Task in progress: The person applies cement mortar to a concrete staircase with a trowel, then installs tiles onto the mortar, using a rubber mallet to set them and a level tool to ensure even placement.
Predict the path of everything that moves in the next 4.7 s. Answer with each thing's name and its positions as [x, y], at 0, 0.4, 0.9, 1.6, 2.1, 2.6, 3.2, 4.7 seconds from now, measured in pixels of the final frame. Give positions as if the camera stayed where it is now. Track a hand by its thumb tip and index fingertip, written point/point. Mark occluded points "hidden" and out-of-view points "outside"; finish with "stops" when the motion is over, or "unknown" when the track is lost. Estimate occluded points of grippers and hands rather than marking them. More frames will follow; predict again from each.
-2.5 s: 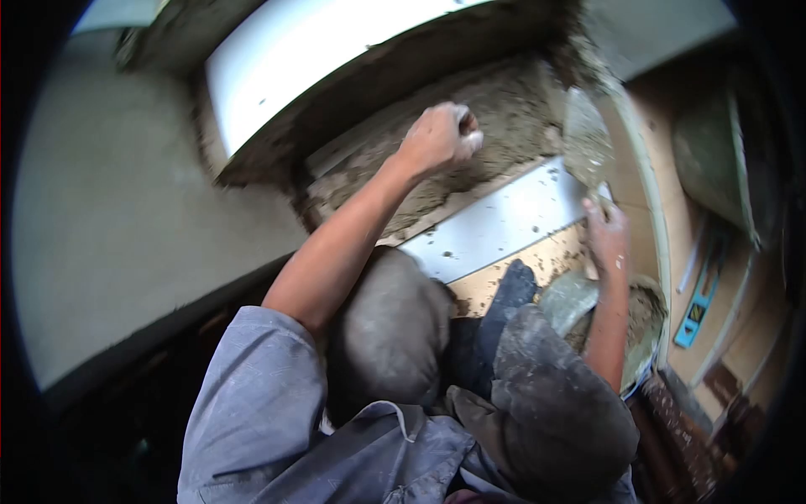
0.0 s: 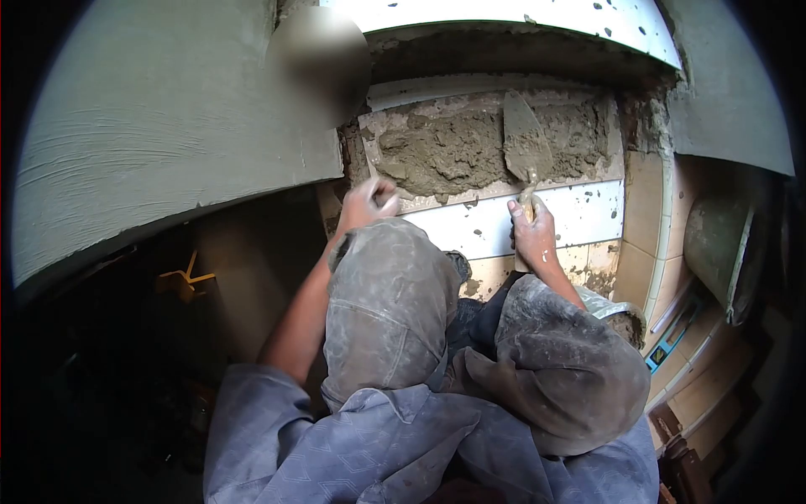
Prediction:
pointed trowel with wooden handle: [528, 161] [545, 166] [496, 162] [506, 158] [588, 167] [600, 168] [624, 172] [600, 156]
left hand: [406, 186]/[402, 174] [472, 142]/[477, 135] [374, 215]/[368, 213] [362, 226]/[369, 231] [358, 221]/[365, 228] [371, 204]/[373, 216] [568, 152]/[567, 144] [337, 286]/[341, 288]
right hand: [513, 202]/[518, 208] [529, 206]/[533, 207] [503, 200]/[509, 209] [500, 195]/[505, 203] [591, 189]/[590, 203] [609, 189]/[607, 202] [627, 191]/[624, 199] [595, 175]/[589, 191]

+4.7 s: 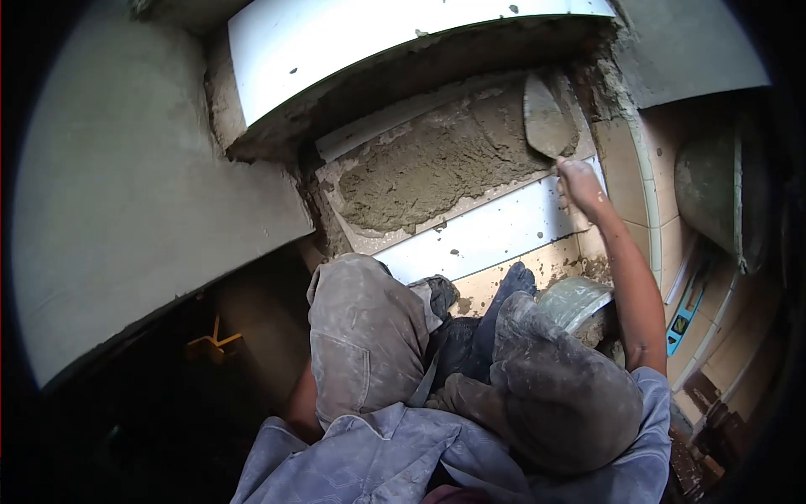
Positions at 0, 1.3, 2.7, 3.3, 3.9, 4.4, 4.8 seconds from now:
pointed trowel with wooden handle: [553, 141] [652, 346] hidden hidden hidden hidden hidden
long white ceramic tile: [451, 164] [451, 164] [453, 155] [450, 153] [461, 143] [446, 82] [431, 80]
left hand: [331, 329]/[337, 330] [346, 252]/[360, 249] [347, 241]/[351, 243] [328, 220]/[336, 220] [310, 207]/[321, 206] [275, 140]/[286, 146] [271, 128]/[290, 141]
right hand: [553, 163]/[551, 181] [655, 388]/[663, 382] [577, 151]/[585, 147] [590, 152]/[591, 149] [606, 126]/[607, 123] [604, 46]/[608, 47] [590, 31]/[600, 41]

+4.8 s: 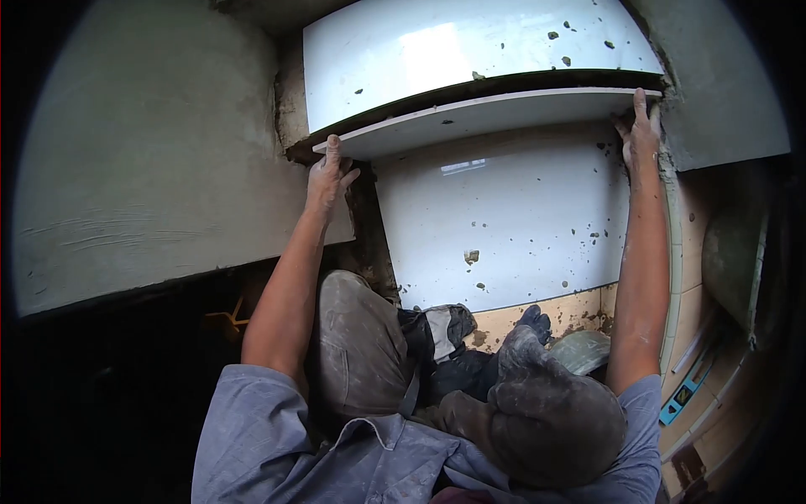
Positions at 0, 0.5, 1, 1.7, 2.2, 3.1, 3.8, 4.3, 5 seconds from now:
long white ceramic tile: [485, 118] [484, 116] [486, 114] [521, 106] [505, 105] [507, 104] [505, 103] [502, 101] [492, 97]
pale green bucket of mortar: [582, 354] [582, 354] [582, 354] [582, 354] [582, 354] [582, 354] [610, 422] [588, 421] [571, 419]
left hand: [331, 139]/[347, 153] [337, 131]/[347, 143] [338, 130]/[352, 142] [322, 130]/[340, 136] [329, 129]/[346, 141] [334, 135]/[345, 148] [334, 127]/[347, 143] [332, 128]/[344, 148] [330, 129]/[344, 151]
right hand: [636, 87]/[648, 97] [638, 84]/[650, 91] [633, 87]/[653, 93] [627, 110]/[656, 106] [702, 434]/[702, 429] [515, 391]/[522, 386] [665, 412]/[667, 405] [647, 423]/[637, 419] [629, 412]/[628, 403]

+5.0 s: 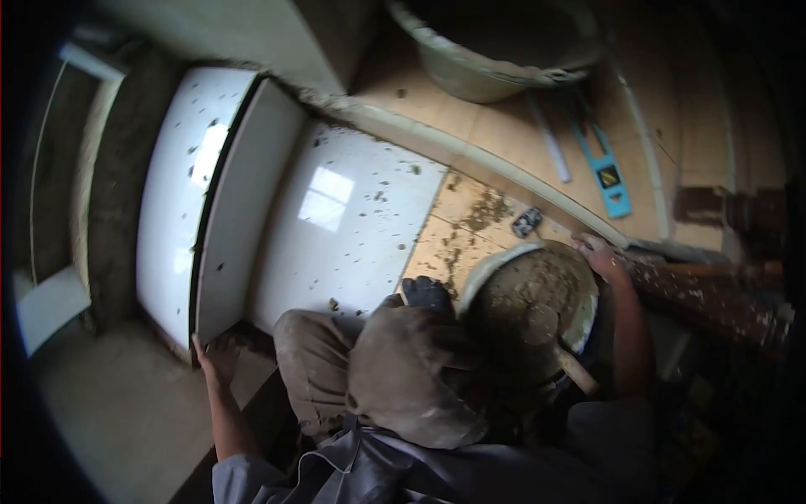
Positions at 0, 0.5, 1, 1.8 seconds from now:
long white ceramic tile: [242, 208] [240, 218] [221, 259] [228, 245]
pale green bucket of mortar: [529, 312] [559, 283] hidden hidden
rubber mallet with wooden handle: [531, 222] [531, 222] [498, 180] [299, 184]
left hand: [194, 336]/[218, 331] [194, 334]/[208, 334] [203, 331]/[216, 340] [215, 327]/[218, 332]
right hand: [579, 246]/[574, 239] [553, 239]/[550, 229] [504, 219]/[490, 196] [277, 206]/[273, 211]

